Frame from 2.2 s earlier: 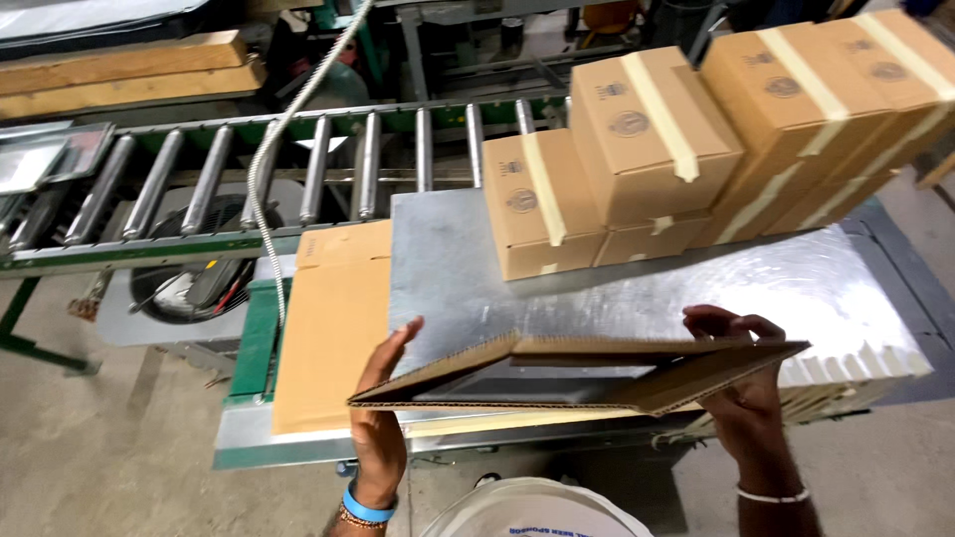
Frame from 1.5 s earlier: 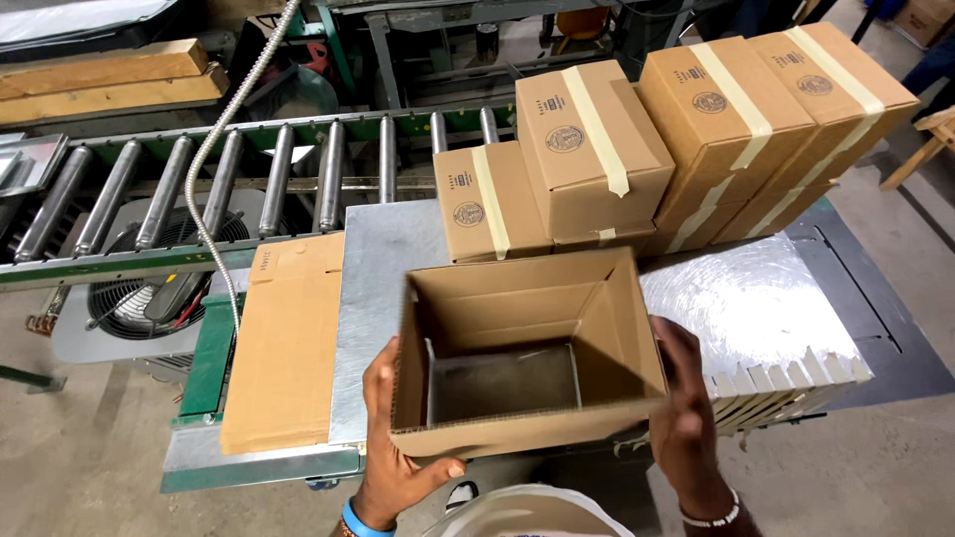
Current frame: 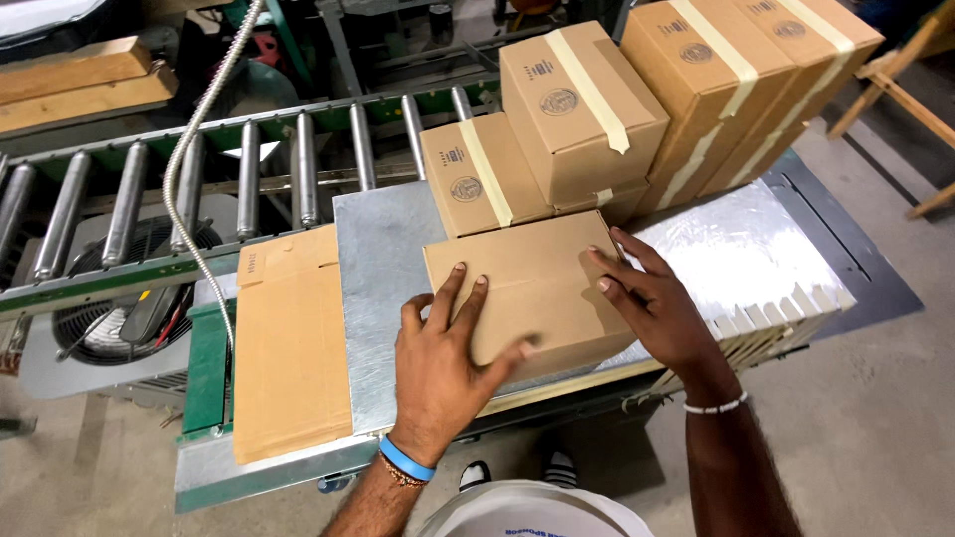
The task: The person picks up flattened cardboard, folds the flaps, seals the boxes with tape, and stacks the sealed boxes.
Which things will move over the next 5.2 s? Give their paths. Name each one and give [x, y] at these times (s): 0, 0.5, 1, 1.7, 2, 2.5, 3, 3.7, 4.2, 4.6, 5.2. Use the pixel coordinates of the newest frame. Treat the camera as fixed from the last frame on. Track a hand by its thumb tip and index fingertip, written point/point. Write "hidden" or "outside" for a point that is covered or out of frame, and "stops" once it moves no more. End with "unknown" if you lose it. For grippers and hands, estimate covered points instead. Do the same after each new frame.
small cardboard box with logo: [530, 295] [543, 297] [552, 289] [550, 288] [550, 292] [551, 288] [553, 289] [544, 285] [546, 280] [539, 288] [528, 290]
strip of masking tape: hidden [672, 371] [675, 361] [676, 361] [685, 369] [675, 368] [681, 372] [741, 462] [675, 400] [562, 299] [562, 269]
left hand: [523, 342]/[486, 280] [527, 361]/[489, 272] [538, 357]/[494, 264] [535, 350]/[489, 261] [537, 354]/[491, 264] [538, 354]/[492, 264] [541, 353]/[495, 263] [524, 347]/[493, 272] [524, 350]/[500, 266] [532, 349]/[504, 270] [595, 296]/[554, 248]
right hand: [601, 282]/[588, 249] [703, 324]/[698, 305] [686, 319]/[680, 313] [688, 320]/[683, 315] [720, 343]/[708, 342] [698, 353]/[687, 329] [706, 341]/[695, 335] [763, 427]/[755, 422] [668, 352]/[655, 338] [575, 218]/[568, 186] [566, 241]/[592, 178]

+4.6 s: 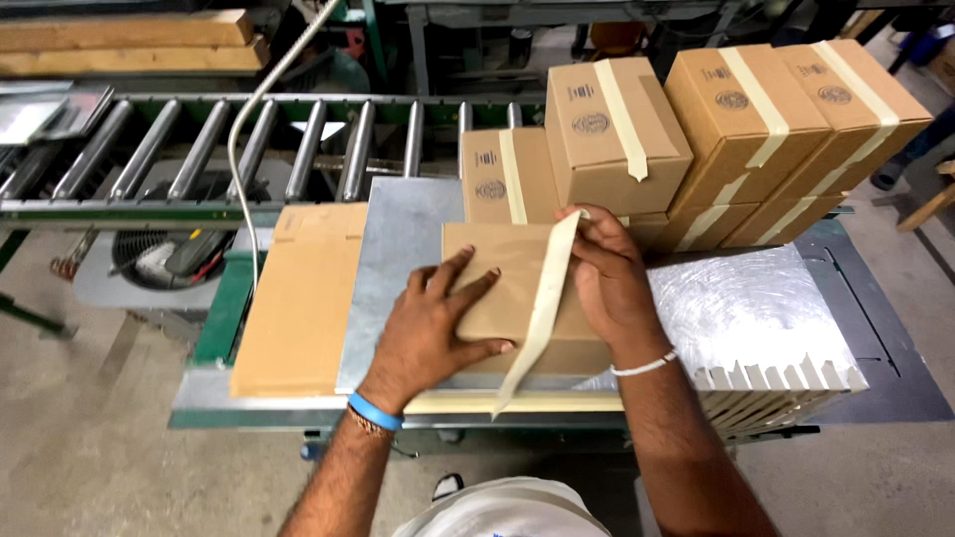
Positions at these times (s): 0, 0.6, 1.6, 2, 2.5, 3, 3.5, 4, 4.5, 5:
strip of masking tape: [543, 310] [551, 283] [505, 260] [525, 271] [532, 274] [532, 266] [553, 273] [547, 280] stops
left hand: [505, 351]/[497, 272] [574, 314]/[546, 262] [403, 275]/[401, 271] [427, 273]/[425, 274] [442, 283]/[443, 290] [486, 298]/[476, 248] [481, 305]/[476, 252] stops
right hand: [572, 238]/[572, 207] [561, 258]/[598, 205] [616, 236]/[646, 211] [643, 256]/[655, 224] [643, 261]/[655, 229] [637, 255]/[653, 221] [701, 256]/[717, 255] [687, 271]/[692, 277] [654, 299]/[660, 303] [658, 297]/[657, 304]

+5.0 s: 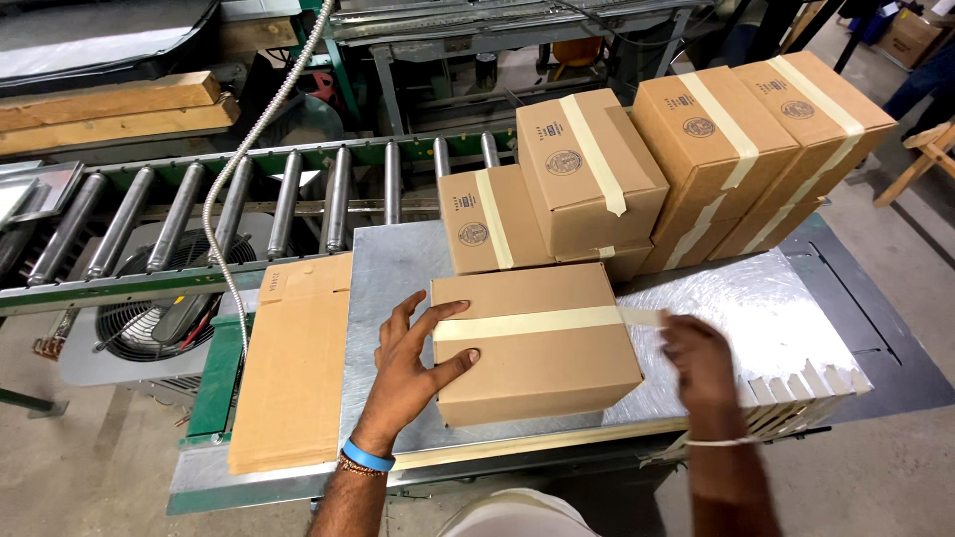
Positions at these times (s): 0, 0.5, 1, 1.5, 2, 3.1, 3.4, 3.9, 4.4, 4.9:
small cardboard box with logo: [534, 342] [537, 342] [536, 341] [528, 341] [526, 337] [517, 332] [521, 333] [518, 396] [511, 345] [518, 347]
strip of masking tape: [540, 321] [545, 319] [542, 323] [534, 323] [532, 320] [516, 311] [519, 310] [521, 439] hidden hidden
left hand: [479, 357]/[465, 303] [483, 359]/[470, 305] [482, 360]/[469, 306] [559, 374]/[570, 306] [508, 358]/[467, 302] [402, 379]/[415, 322] [405, 367]/[426, 326] [336, 422]/[405, 369] [441, 435]/[421, 363] [451, 389]/[437, 367]
right hand: [656, 316]/[657, 323] [704, 293]/[705, 298] [655, 319]/[658, 321] [616, 344]/[610, 338] [612, 339]/[614, 344] [642, 344]/[602, 314] [656, 344]/[599, 327] [673, 365]/[601, 339] [673, 402]/[624, 336] [608, 371]/[605, 354]

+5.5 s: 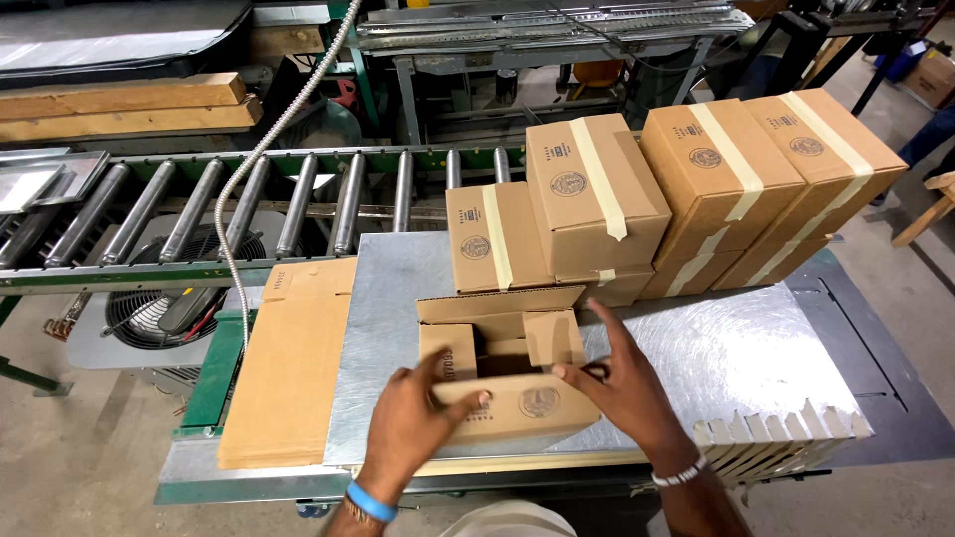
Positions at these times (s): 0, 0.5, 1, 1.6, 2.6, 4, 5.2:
strip of masking tape: hidden hidden [685, 463] [691, 459] outside [523, 351] [485, 356]
left hand: [490, 399]/[450, 347] [475, 375]/[452, 329] [508, 404]/[470, 349] [504, 397]/[470, 348] [500, 396]/[467, 348] [550, 396]/[505, 343] [417, 365]/[402, 356]
right hand: [557, 369]/[587, 301] [551, 371]/[548, 334] [689, 384]/[680, 366] [704, 419]/[696, 412] outside [520, 358]/[536, 297] [551, 346]/[569, 314]

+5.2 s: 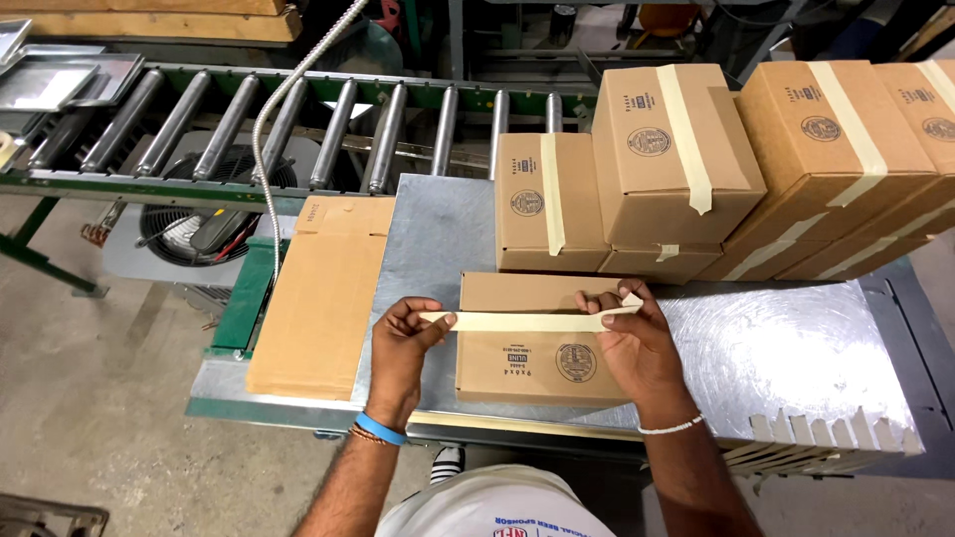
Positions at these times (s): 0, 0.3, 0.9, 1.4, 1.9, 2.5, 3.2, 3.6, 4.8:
small cardboard box with logo: [543, 337] [538, 334] [538, 331] [546, 328] [547, 332] [550, 334] [553, 335] [553, 337] [576, 354]
strip of masking tape: [530, 321] [529, 321] [531, 314] [548, 311] [548, 319] [552, 325] [555, 325] [554, 325] [578, 342]
left hand: [454, 319]/[438, 307] [461, 320]/[446, 309] [456, 306]/[455, 286] [502, 345]/[497, 304] [500, 343]/[495, 306] [528, 368]/[555, 298] [512, 353]/[481, 296] [516, 351]/[485, 296] [545, 395]/[506, 332]
right hand: [602, 319]/[626, 288] [604, 326]/[626, 291] [601, 320]/[623, 285] [654, 315]/[665, 323] [646, 329]/[648, 334] [634, 333]/[633, 348] [625, 332]/[625, 340] [630, 336]/[618, 345] [644, 368]/[635, 345]

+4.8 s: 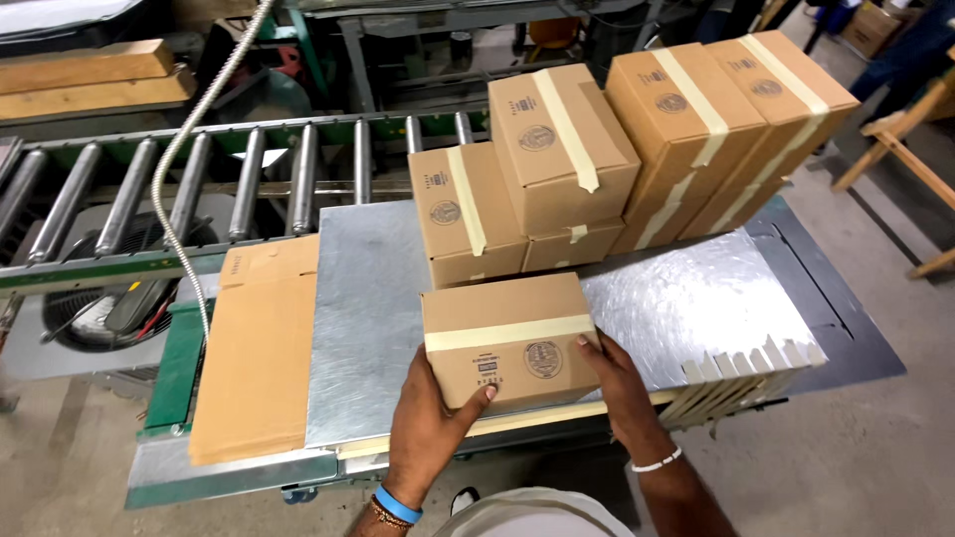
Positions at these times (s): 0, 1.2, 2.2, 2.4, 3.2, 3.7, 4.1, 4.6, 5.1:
small cardboard box with logo: [510, 343] [485, 375] [453, 156] [458, 158] stops
strip of masking tape: [509, 331] [482, 370] [449, 135] [459, 137] stops
flattened cardboard box: [257, 348] [257, 348] [257, 348] [257, 348] [271, 345] [258, 339] [207, 377] [269, 404] [211, 501]
left hand: [491, 389]/[445, 339] [523, 404]/[438, 399] [449, 163]/[396, 144] [457, 160]/[404, 142] [247, 405]/[195, 435] [183, 405]/[169, 416] [34, 478]/[27, 478] [103, 465]/[104, 452] outside
right hand: [579, 344]/[569, 325] [581, 406]/[561, 332] [506, 196]/[501, 153] [510, 208]/[508, 160] [469, 290]/[468, 255] [418, 373]/[407, 345] [431, 360]/[422, 310] [488, 358]/[517, 273] [495, 373]/[511, 287]

